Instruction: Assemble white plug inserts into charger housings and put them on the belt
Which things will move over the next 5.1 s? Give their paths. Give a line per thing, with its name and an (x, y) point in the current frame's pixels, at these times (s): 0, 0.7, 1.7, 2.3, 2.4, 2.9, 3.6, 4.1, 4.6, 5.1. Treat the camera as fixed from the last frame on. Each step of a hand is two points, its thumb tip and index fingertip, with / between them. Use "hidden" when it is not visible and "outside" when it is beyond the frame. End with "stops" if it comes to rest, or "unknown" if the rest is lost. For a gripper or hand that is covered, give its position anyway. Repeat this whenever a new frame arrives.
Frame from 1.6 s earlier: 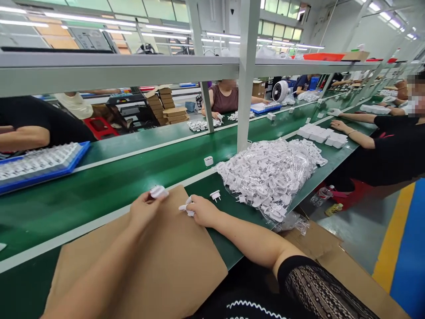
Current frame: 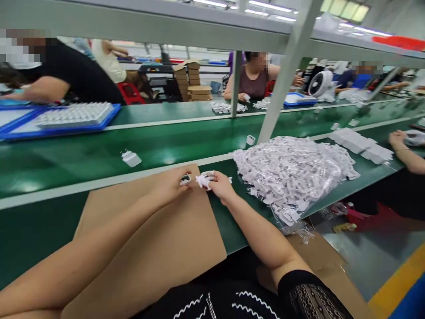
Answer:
white charger housing: (185, 180) (174, 199) (189, 196) (192, 195) (190, 196) (160, 156) (139, 161) stops
white charger housing: (250, 140) (250, 140) (250, 140) (250, 140) (250, 140) (250, 140) (196, 154) (185, 183) (200, 194) (200, 194)
white two-pin plug insert: (202, 181) (196, 195) (198, 192) (196, 191) (191, 193) (159, 152) (134, 156) stops
white two-pin plug insert: (228, 180) (228, 180) (228, 180) (228, 180) (225, 179) (208, 175) (201, 185) (205, 175) (202, 191) (204, 191)
left hand: (191, 186)/(191, 174) (186, 201)/(184, 201) (186, 201)/(183, 202) (185, 201)/(185, 194) (186, 202)/(185, 197) (167, 158)/(160, 154) (201, 157)/(202, 151) (187, 185)/(180, 182) (184, 205)/(181, 201) (183, 203)/(179, 203)
right hand: (200, 182)/(200, 176) (184, 198)/(175, 195) (191, 198)/(181, 198) (193, 192)/(183, 180) (205, 187)/(198, 175) (209, 186)/(207, 180) (202, 189)/(202, 183) (197, 175)/(198, 172) (187, 194)/(177, 190) (188, 197)/(179, 197)

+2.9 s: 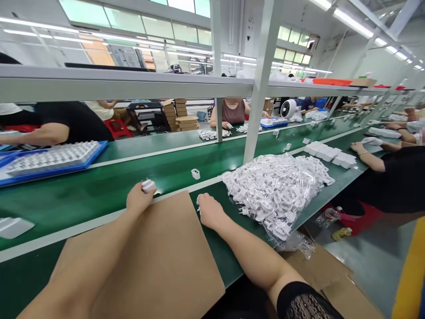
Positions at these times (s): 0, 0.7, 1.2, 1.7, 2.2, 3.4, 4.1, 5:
white charger housing: (148, 187) (124, 195) (124, 195) (124, 195) (124, 195) hidden hidden hidden
white charger housing: (195, 174) (188, 178) (146, 222) (109, 254) (75, 265) outside stops
white two-pin plug insert: (147, 183) (119, 191) (119, 191) (119, 191) (119, 191) hidden hidden hidden
white two-pin plug insert: (200, 200) (193, 212) (197, 199) (197, 217) (198, 218) (139, 187) stops
clear plastic bag of white plug inserts: (276, 187) (276, 187) (276, 187) (276, 187) (276, 187) (276, 187) (276, 187) (267, 181)
left hand: (157, 188)/(149, 186) (191, 183)/(192, 177) (179, 214)/(171, 212) (176, 236)/(173, 232) (175, 234)/(171, 234) (163, 190)/(142, 182) (175, 205)/(171, 198) (178, 208)/(177, 200)
right hand: (201, 211)/(199, 205) (194, 215)/(194, 209) (188, 201)/(189, 198) (179, 223)/(168, 220) (180, 227)/(170, 228) (179, 211)/(183, 204) (266, 233)/(280, 227) (279, 195)/(284, 189)

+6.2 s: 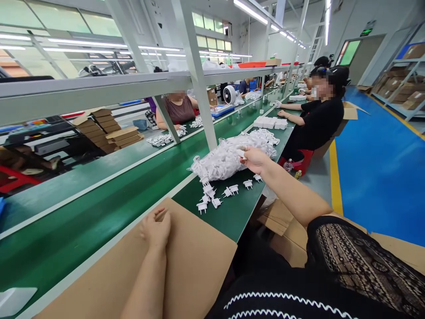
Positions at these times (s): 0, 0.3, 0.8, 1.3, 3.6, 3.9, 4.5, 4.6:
white charger housing: hidden hidden hidden (181, 172) hidden (157, 239) (152, 245) (152, 244)
white two-pin plug insert: hidden hidden hidden hidden (177, 207) (154, 225) (133, 244) (129, 243)
clear plastic bag of white plug inserts: (234, 155) (235, 164) stops
right hand: (239, 158)/(237, 149) (256, 177)/(259, 172) (254, 190)/(255, 185) (245, 203)/(246, 194) (176, 221)/(171, 219) (165, 223)/(166, 217) (160, 232)/(164, 224) (159, 229)/(161, 219)

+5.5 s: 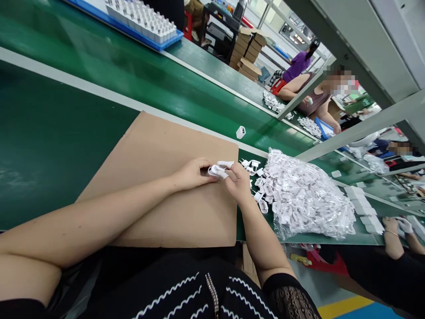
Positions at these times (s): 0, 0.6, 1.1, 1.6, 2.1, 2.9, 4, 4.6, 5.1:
white charger housing: (213, 171) (217, 173) (206, 191) (157, 70) outside stops
white charger housing: (240, 132) (240, 132) (240, 132) (240, 132) (240, 132) (223, 166) (214, 169) stops
white two-pin plug insert: (220, 171) (221, 171) (209, 194) (161, 66) outside stops
white two-pin plug insert: hidden hidden hidden (241, 163) (241, 160) (238, 162) (228, 166) (217, 170) (216, 169)
left hand: (220, 178)/(216, 173) (220, 179)/(215, 174) (220, 180)/(218, 174) (184, 104)/(181, 97) (197, 103)/(186, 78) (213, 167)/(217, 158) (213, 179)/(215, 161) (217, 177)/(215, 172) (217, 177)/(214, 173)
right hand: (222, 171)/(217, 164) (225, 177)/(218, 171) (222, 172)/(217, 167) (246, 166)/(244, 160) (245, 162)/(243, 159) (244, 164)/(241, 155) (228, 162)/(228, 163) (217, 170)/(212, 164) (217, 173)/(212, 169)

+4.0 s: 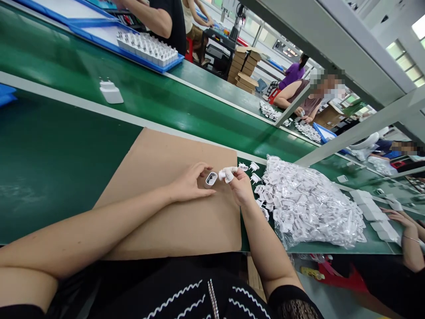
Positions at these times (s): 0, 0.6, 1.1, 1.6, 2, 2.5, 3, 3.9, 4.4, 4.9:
white charger housing: (211, 178) (209, 179) (210, 179) (211, 179) (200, 126) (181, 118) stops
white two-pin plug insert: (226, 175) (216, 179) (215, 178) (211, 175) (200, 123) (182, 113) stops
white two-pin plug insert: hidden hidden hidden hidden (242, 170) (230, 170) (223, 169) stops
left hand: (212, 189)/(213, 170) (215, 186)/(213, 181) (214, 186)/(212, 182) (217, 186)/(218, 175) (203, 133)/(201, 126) (219, 145)/(213, 143) (222, 166)/(223, 164) (223, 170)/(222, 170) stops
right hand: (225, 171)/(226, 172) (215, 179)/(210, 173) (216, 182)/(210, 178) (216, 177)/(227, 158) (242, 176)/(238, 168) (232, 176)/(230, 170) unknown

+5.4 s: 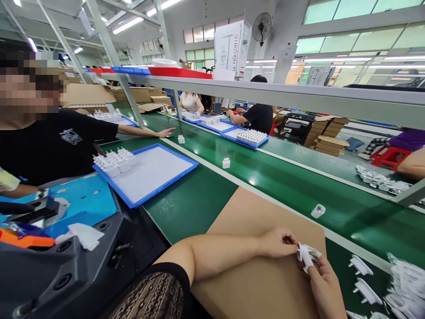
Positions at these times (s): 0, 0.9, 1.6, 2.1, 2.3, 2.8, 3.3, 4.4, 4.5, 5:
white charger housing: (318, 211) (318, 211) (308, 250) (292, 256) (290, 256) (288, 255) (288, 255) (286, 210) (282, 203) (279, 196)
white two-pin plug insert: (303, 253) (303, 259) (324, 259) (298, 260) (294, 258) (293, 257) (292, 257) (288, 208) (285, 201) (275, 192)
white two-pin plug insert: hidden (356, 266) (356, 266) (356, 266) (356, 266) (356, 266) (356, 266) (354, 264) (347, 262) (316, 262)
left hand: (299, 250)/(297, 249) (291, 221)/(286, 209) (296, 249)/(290, 243) (295, 270)/(289, 260) (295, 269)/(288, 262) (296, 269)/(288, 265) (296, 269)/(288, 265) (290, 220)/(284, 211) (286, 210)/(280, 202) (287, 197)/(285, 182)
right hand: (305, 262)/(302, 247) (296, 252)/(295, 251) (318, 258)/(315, 249) (303, 268)/(294, 256) (302, 269)/(293, 258) (301, 268)/(293, 258) (302, 271)/(292, 258) (345, 275)/(347, 259) (347, 277)/(345, 259) (316, 264)/(325, 262)

